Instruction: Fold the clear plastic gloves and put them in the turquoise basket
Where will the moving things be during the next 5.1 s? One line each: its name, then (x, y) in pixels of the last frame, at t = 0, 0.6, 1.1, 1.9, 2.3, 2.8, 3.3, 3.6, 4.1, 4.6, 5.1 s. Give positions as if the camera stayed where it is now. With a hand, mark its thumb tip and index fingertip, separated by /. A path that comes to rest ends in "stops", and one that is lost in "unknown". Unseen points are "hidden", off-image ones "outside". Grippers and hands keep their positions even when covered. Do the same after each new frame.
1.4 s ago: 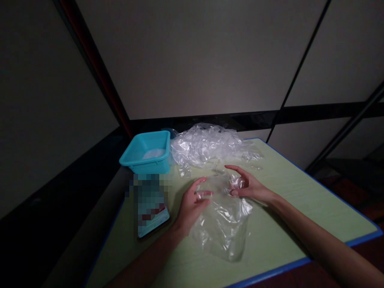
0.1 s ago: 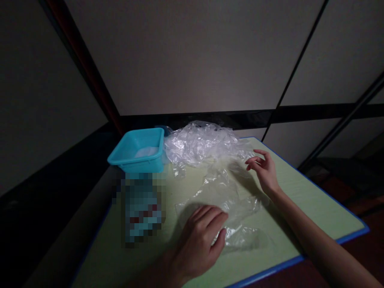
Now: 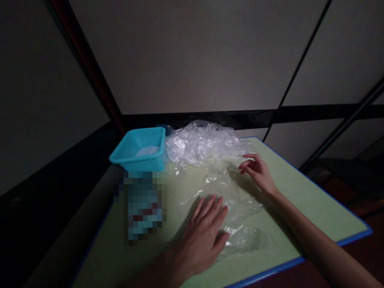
clear plastic glove: (228, 213) (226, 227) (227, 227) (233, 228) (232, 229) (227, 228) (226, 228) (228, 225) (230, 224) (226, 227) (228, 227)
left hand: (226, 232)/(232, 211) (220, 226)/(221, 204) (220, 227)/(222, 205) (226, 242)/(230, 213) (233, 248)/(228, 209) (224, 245)/(214, 205) (208, 238)/(196, 204) (220, 225)/(207, 191) (230, 210)/(220, 188) (205, 214)/(205, 194) (231, 213)/(221, 185)
right hand: (242, 165)/(243, 158) (228, 200)/(220, 177) (238, 184)/(232, 173) (247, 172)/(239, 166) (221, 205)/(209, 186) (221, 201)/(215, 181) (225, 191)/(221, 174) (231, 185)/(225, 169) (227, 198)/(220, 181) (230, 194)/(222, 177) (236, 210)/(228, 187)

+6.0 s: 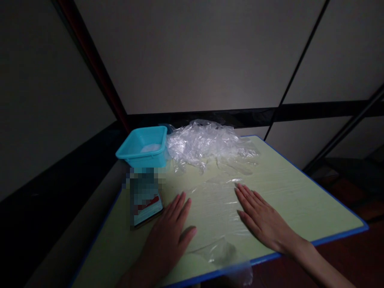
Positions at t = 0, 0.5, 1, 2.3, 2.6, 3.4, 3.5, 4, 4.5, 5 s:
clear plastic glove: (217, 216) (221, 214) (225, 207) (219, 205) (218, 204) stops
left hand: (193, 227)/(194, 201) (222, 235)/(219, 206) (241, 219)/(229, 196) (191, 260)/(198, 251) (190, 263)/(188, 264) (191, 266)/(196, 252) (191, 266)/(195, 257) (192, 251)/(198, 254) (194, 233)/(200, 229) (193, 232)/(199, 236)
right hand: (240, 214)/(235, 190) (242, 218)/(233, 189) (240, 217)/(235, 195) (218, 244)/(202, 228) (216, 243)/(200, 223) (215, 243)/(200, 222) (215, 243)/(200, 222) (213, 246)/(202, 227) (198, 234)/(192, 237) (198, 234)/(195, 240)

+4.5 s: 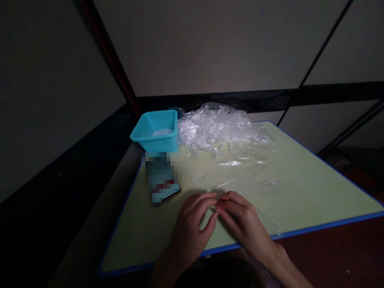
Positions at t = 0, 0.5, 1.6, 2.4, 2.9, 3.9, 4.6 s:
left hand: (213, 211)/(219, 207) (213, 209)/(218, 213) (203, 208)/(207, 210) (206, 211)/(211, 218) (206, 214)/(211, 221) (209, 214)/(213, 217) (211, 217)/(215, 215)
right hand: (217, 211)/(211, 214) (216, 212)/(214, 217) (218, 209)/(215, 214) (214, 214)/(212, 213) (219, 204)/(216, 210) (225, 212)/(214, 192) (233, 208)/(224, 184)

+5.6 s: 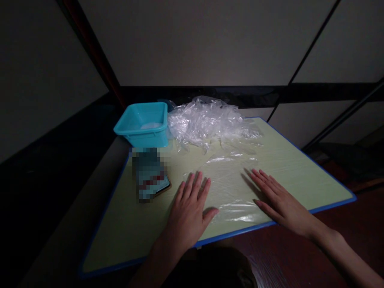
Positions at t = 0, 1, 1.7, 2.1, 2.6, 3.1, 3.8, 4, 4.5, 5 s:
clear plastic glove: (229, 187) (225, 185) (222, 185) stops
left hand: (214, 208)/(209, 180) (199, 219)/(204, 198) (196, 211)/(199, 191) (191, 210)/(195, 191) (265, 234)/(238, 189) (266, 238)/(239, 191) (243, 241)/(218, 199) (229, 244)/(209, 203) (220, 246)/(205, 205) (218, 244)/(204, 206)
right hand: (256, 200)/(250, 176) (241, 183)/(236, 184) (232, 213)/(225, 181) (234, 213)/(230, 179) (237, 218)/(230, 184) (235, 219)/(229, 184) (235, 219)/(228, 184) (234, 220)/(228, 183) (236, 232)/(229, 187) (236, 250)/(226, 198)

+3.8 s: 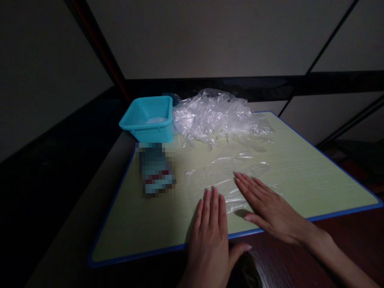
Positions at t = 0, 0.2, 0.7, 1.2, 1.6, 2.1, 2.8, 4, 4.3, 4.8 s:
left hand: (249, 242)/(224, 197) (234, 243)/(215, 201) (224, 245)/(210, 203) (223, 243)/(209, 204) (212, 238)/(203, 204) (212, 235)/(204, 204) (290, 240)/(250, 185) (227, 234)/(209, 192) (226, 232)/(211, 191) (218, 228)/(210, 186)
right hand: (241, 219)/(235, 182) (241, 220)/(235, 182) (242, 232)/(236, 186) (241, 251)/(232, 197) (241, 250)/(231, 198) (236, 229)/(235, 185) (241, 224)/(235, 189) (246, 216)/(245, 180) (260, 194)/(257, 162) (233, 146)/(230, 148)

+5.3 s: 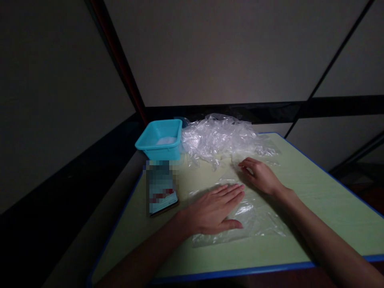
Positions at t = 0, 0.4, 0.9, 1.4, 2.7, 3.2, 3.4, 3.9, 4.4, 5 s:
left hand: (244, 230)/(245, 196) (234, 216)/(245, 199) (235, 221)/(243, 198) (233, 228)/(238, 197) (235, 241)/(240, 202) (231, 231)/(230, 195) (225, 230)/(223, 194) (220, 227)/(219, 193) (219, 228)/(219, 193) (216, 230)/(218, 193)
right hand: (244, 168)/(237, 168) (261, 195)/(251, 175) (254, 204)/(247, 178) (253, 207)/(247, 178) (236, 191)/(229, 169) (236, 191)/(229, 169) (236, 191)/(229, 168) (238, 188)/(230, 167) (241, 189)/(231, 175) (242, 188)/(234, 173)

